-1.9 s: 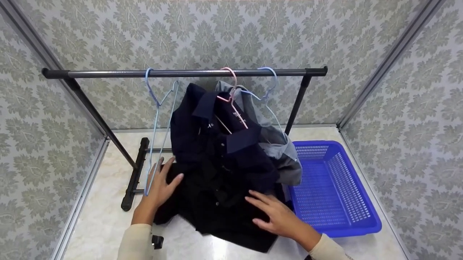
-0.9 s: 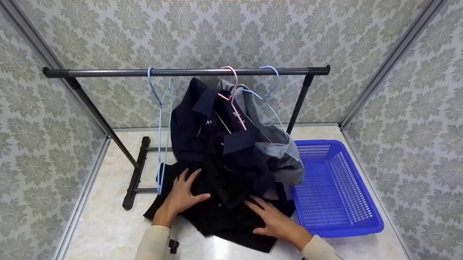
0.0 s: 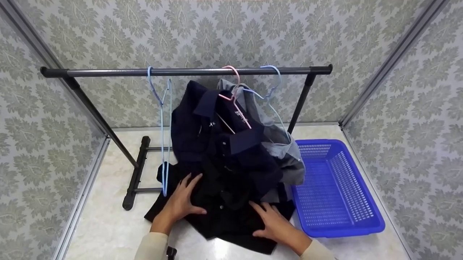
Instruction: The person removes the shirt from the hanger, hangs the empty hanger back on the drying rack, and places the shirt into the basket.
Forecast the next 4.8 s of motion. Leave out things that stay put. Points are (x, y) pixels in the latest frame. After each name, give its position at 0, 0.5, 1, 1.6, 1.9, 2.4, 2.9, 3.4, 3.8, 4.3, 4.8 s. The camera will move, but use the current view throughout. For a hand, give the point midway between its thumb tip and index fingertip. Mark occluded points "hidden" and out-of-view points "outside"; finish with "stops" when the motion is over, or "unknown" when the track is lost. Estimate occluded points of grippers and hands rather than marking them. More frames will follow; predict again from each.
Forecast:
black shirt: (222, 204) (223, 206) (223, 206) (222, 206) (222, 206) (221, 207) (222, 207) (224, 209) (227, 210) (231, 209) (233, 207)
left hand: (201, 191) (203, 192) (201, 191) (194, 192) (198, 197) (200, 197) (198, 193) (203, 194) (209, 197) (217, 194) (222, 189)
right hand: (247, 215) (250, 205) (248, 205) (239, 209) (238, 210) (236, 210) (240, 203) (238, 204) (238, 204) (241, 196) (240, 194)

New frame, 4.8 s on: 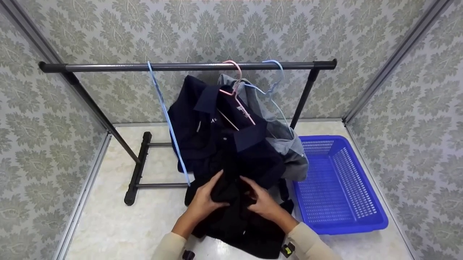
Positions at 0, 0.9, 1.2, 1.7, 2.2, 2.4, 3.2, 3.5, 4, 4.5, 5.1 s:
black shirt: (234, 204) (243, 198) (245, 197) (253, 195) (263, 191) (274, 187) (319, 166) (315, 181) (320, 199) (311, 207) (306, 208)
left hand: (223, 185) (228, 175) (231, 172) (242, 168) (257, 163) (272, 158) (323, 140) (329, 150) (335, 177) (321, 200) (286, 215)
right hand: (241, 190) (250, 176) (255, 173) (267, 166) (279, 164) (294, 158) (348, 139) (346, 148) (348, 161) (335, 166) (326, 170)

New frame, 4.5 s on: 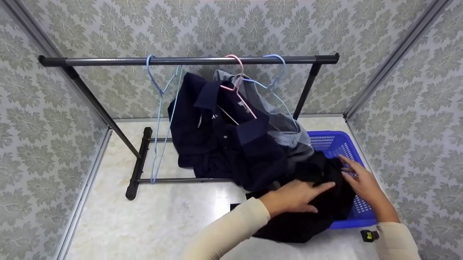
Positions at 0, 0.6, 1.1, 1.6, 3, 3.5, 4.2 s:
black shirt: (311, 202) (306, 203) (300, 203) (303, 201) (317, 189) (320, 187) (327, 181)
left hand: (321, 195) (286, 210) (253, 215) (249, 210) (302, 182) (293, 190) (243, 185)
right hand: (336, 162) (327, 165) (294, 197) (292, 203) (317, 184) (317, 191) (341, 169)

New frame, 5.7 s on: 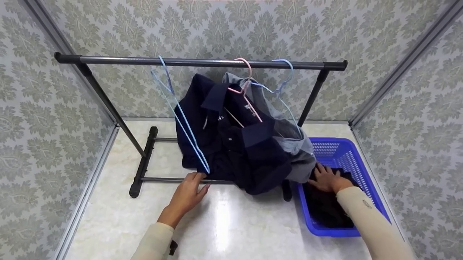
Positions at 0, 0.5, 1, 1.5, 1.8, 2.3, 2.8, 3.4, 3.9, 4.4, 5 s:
left hand: (203, 179) (201, 174) (189, 171) (177, 164) (178, 153) (203, 120) (217, 97) (221, 86) (222, 90) (220, 92) (224, 91)
right hand: (306, 173) (308, 165) (330, 157) (340, 154) (333, 154) (309, 157) (288, 148) (277, 143) (278, 138) (278, 136) (275, 132)

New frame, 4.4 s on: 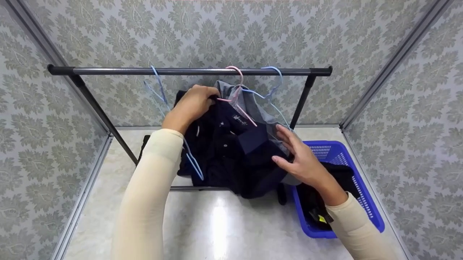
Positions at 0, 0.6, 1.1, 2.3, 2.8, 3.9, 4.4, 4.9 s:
navy blue shirt: (228, 144) (229, 146) (231, 152) (246, 180) (248, 181) (246, 176) stops
pink hanger: (234, 103) (240, 103) (244, 107) (268, 129) (268, 132) (252, 124) (247, 121) (243, 121)
left hand: (213, 99) (216, 98) (215, 104) (231, 131) (238, 133) (243, 125) (240, 121) (235, 121)
right hand: (270, 140) (268, 136) (275, 140) (311, 154) (309, 156) (298, 139) (284, 139) (293, 142)

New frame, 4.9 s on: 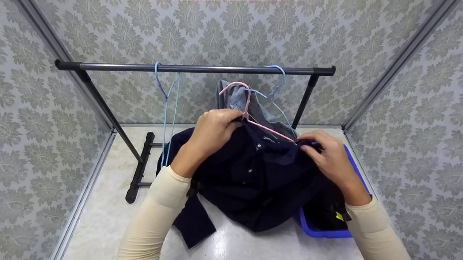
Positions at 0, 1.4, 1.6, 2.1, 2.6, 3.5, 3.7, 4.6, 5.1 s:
navy blue shirt: (246, 174) (242, 175) (242, 174) (241, 173) (241, 173) (240, 172) (241, 171) (240, 170) (235, 174)
pink hanger: (245, 119) (239, 118) (237, 116) (234, 112) (234, 112) (232, 113) (233, 113) (228, 111) (226, 108)
left hand: (238, 119) (232, 116) (229, 115) (225, 111) (226, 112) (222, 112) (224, 112) (219, 111) (216, 109)
right hand: (295, 141) (308, 149) (308, 151) (308, 152) (311, 149) (299, 154) (299, 158) (311, 141) (295, 150)

